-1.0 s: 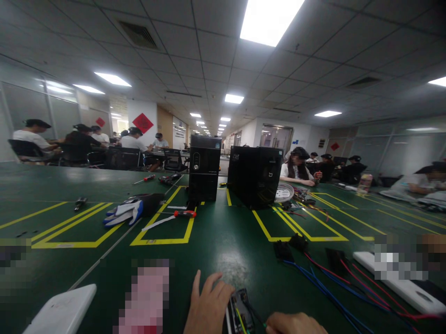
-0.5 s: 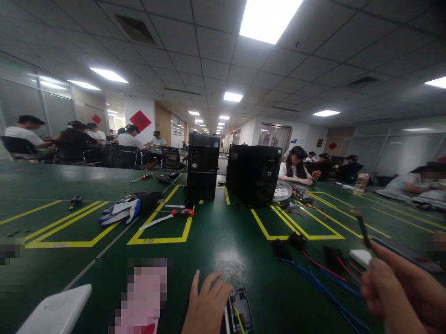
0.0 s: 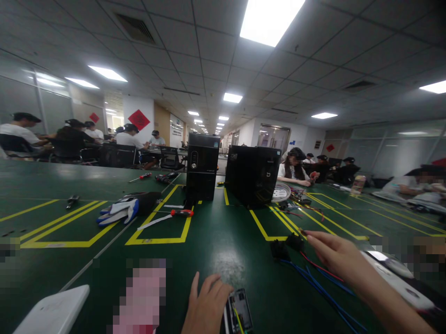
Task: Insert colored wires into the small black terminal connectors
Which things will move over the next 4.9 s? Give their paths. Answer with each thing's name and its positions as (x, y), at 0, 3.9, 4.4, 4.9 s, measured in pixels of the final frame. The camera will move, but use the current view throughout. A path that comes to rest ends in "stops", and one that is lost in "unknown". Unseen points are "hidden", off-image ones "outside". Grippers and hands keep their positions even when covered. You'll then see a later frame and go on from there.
green wire: (311, 241) (323, 272) stops

